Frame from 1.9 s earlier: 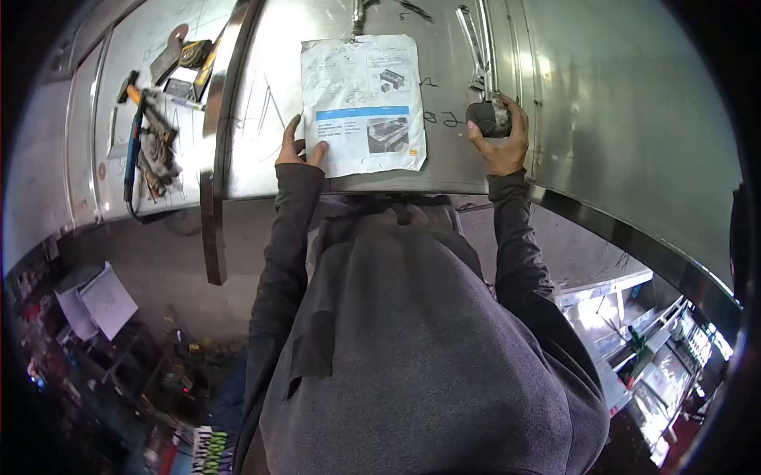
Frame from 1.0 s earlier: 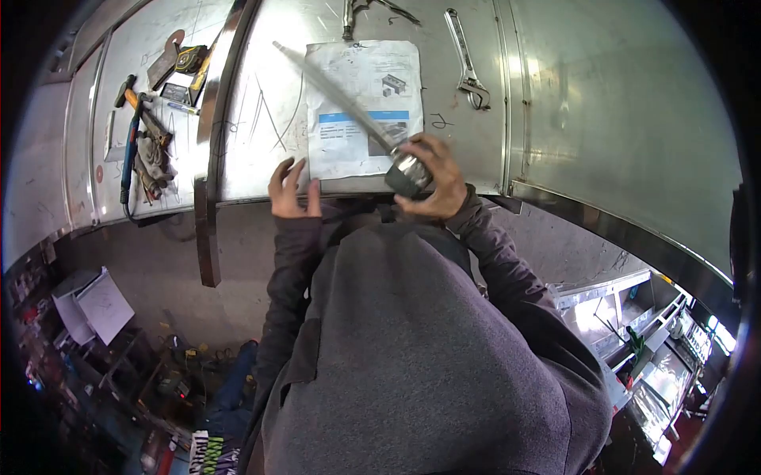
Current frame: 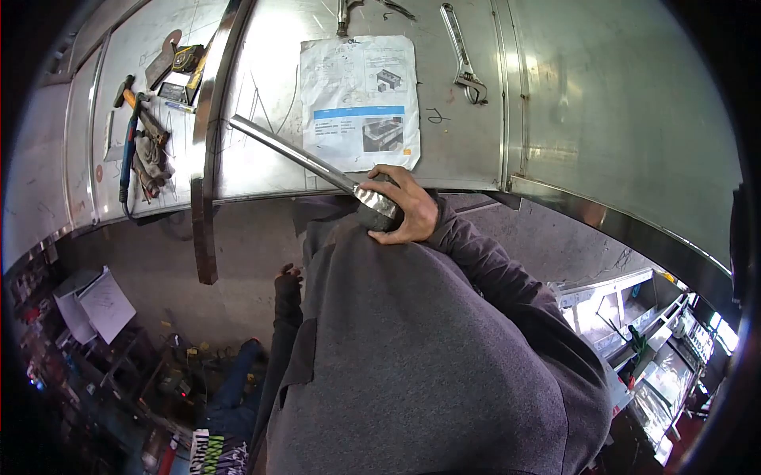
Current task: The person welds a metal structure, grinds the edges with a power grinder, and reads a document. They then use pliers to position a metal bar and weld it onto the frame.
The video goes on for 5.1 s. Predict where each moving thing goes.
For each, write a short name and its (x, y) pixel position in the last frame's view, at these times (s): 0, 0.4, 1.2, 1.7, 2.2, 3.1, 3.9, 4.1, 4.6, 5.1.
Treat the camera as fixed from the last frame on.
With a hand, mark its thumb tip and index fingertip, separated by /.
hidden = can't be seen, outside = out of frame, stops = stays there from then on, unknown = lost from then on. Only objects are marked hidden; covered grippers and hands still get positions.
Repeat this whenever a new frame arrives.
mallet with steel handle: (333, 177) (330, 162) (355, 117) stops
long steel square bar: (207, 125) (207, 125) (207, 125) (207, 125) (207, 125) (207, 125) (226, 112) (210, 138) (224, 118) (72, 212)
left hand: (296, 265)/(292, 259) (300, 254)/(296, 249) (308, 305)/(305, 299) (306, 336)/(308, 333) (215, 338)/(214, 335) (156, 314)/(156, 314) (156, 261)/(157, 256) (153, 258)/(153, 250) (132, 232)/(133, 223) (92, 239)/(88, 229)
right hand: (380, 232)/(365, 184) (373, 219)/(362, 173) (273, 254)/(248, 260) (215, 334)/(209, 330) (180, 314)/(178, 310) (148, 283)/(149, 272) (230, 209)/(256, 199) (212, 231)/(228, 227) (212, 216)/(224, 216) (27, 247)/(27, 239)

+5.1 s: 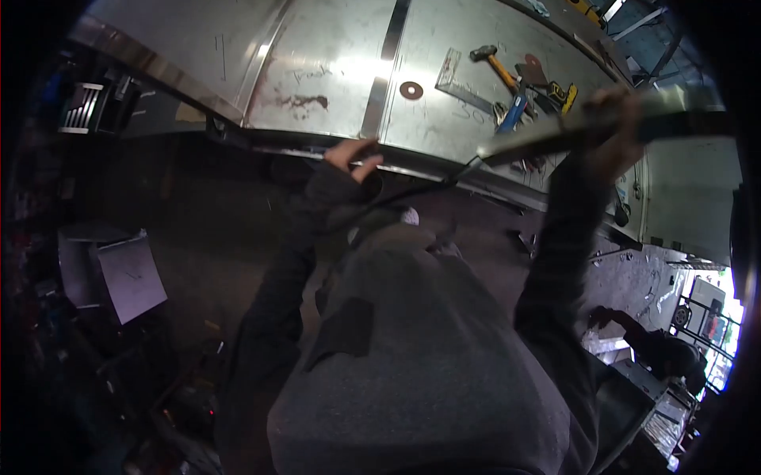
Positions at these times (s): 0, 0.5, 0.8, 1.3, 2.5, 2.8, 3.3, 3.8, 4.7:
long steel square bar: (583, 133) (391, 64) (372, 79) (364, 55) (552, 89) (588, 144) (400, 66) (393, 63) (383, 59)
left hand: (377, 160)/(374, 140) (359, 137)/(344, 109) (380, 136)/(356, 113) (377, 134)/(355, 127) (265, 226)/(255, 217) (358, 191)/(358, 173) (358, 143)/(347, 101) unknown
right hand: (626, 98)/(626, 94) outside outside outside unknown

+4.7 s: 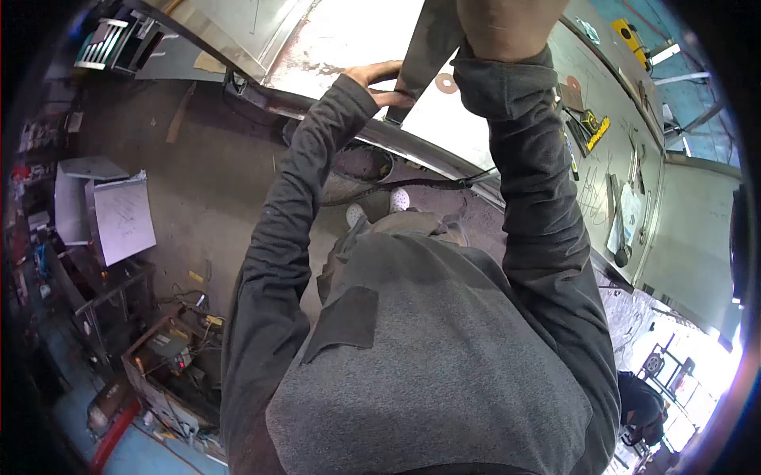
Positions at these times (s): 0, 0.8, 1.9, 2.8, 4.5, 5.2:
long steel square bar: (430, 47) (433, 27) (451, 58) (360, 63) (357, 51) (451, 46)
left hand: (407, 101)/(402, 87) (337, 118)/(331, 104) (213, 43)/(218, 38) (220, 93)/(225, 89) (374, 138)/(387, 112) (307, 136)/(317, 122)

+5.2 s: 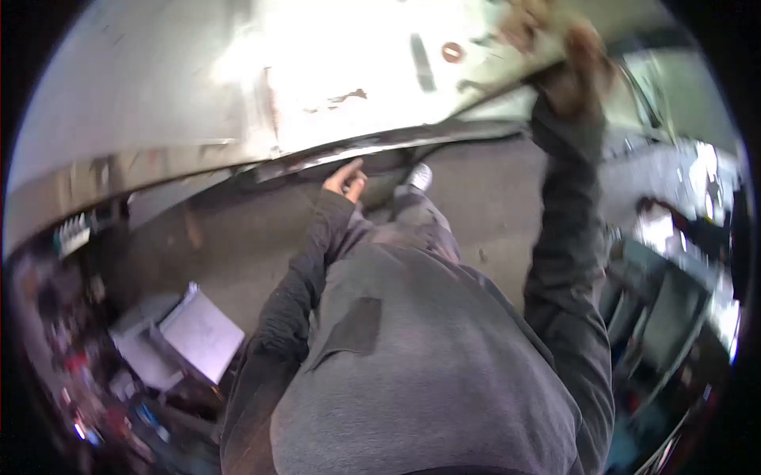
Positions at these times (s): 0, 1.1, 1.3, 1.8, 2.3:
long steel square bar: (547, 74) (604, 41) (655, 107) (631, 396) (622, 429)
blue TIG welding torch: hidden hidden hidden (553, 64) (558, 46)
left hand: (359, 181)/(358, 162) (55, 250)/(58, 223) (159, 427)/(146, 357) (530, 68)/(521, 37) (549, 58)/(540, 48)
right hand: (553, 31)/(538, 20) (528, 21)/(516, 30) (594, 87)/(588, 104) (620, 363)/(626, 362) (624, 400)/(627, 399)

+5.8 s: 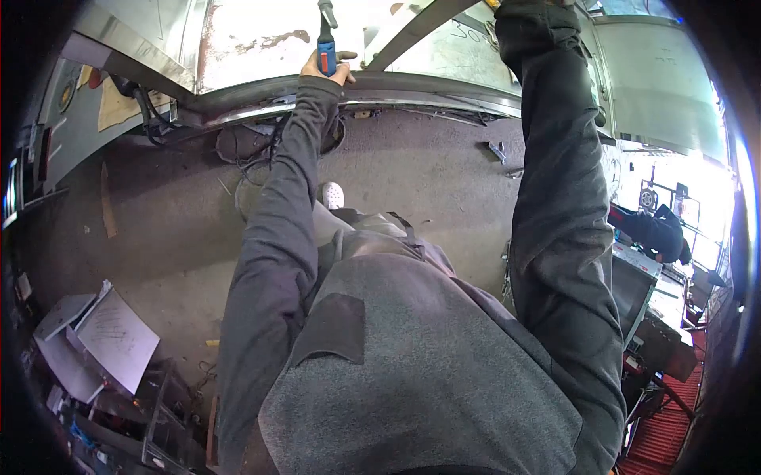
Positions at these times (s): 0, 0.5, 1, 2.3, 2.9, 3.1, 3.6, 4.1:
long steel square bar: (428, 24) (425, 25) (421, 27) outside stops
blue TIG welding torch: (326, 52) (338, 61) (350, 71) (265, 120) (336, 139) (344, 139) (321, 131) (347, 114)

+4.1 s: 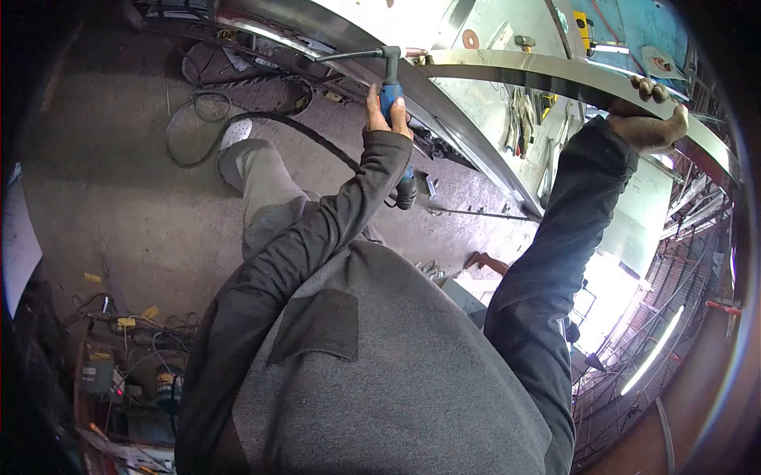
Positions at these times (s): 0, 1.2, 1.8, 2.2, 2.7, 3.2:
long steel square bar: (577, 81) (573, 81) (577, 80) (571, 80) (586, 89) (595, 55)
blue TIG welding torch: (391, 97) (381, 99) (389, 98) (382, 97) (319, 91) (460, 136)
left hand: (400, 100)/(376, 85) (390, 101)/(356, 86) (394, 102)/(361, 83) (391, 100)/(359, 84) (335, 98)/(298, 71) (479, 168)/outside
right hand: (680, 112)/(668, 98) (679, 110)/(671, 103) (679, 113)/(668, 104) (678, 110)/(669, 101) (664, 103)/(651, 89) (551, 73)/(576, 81)

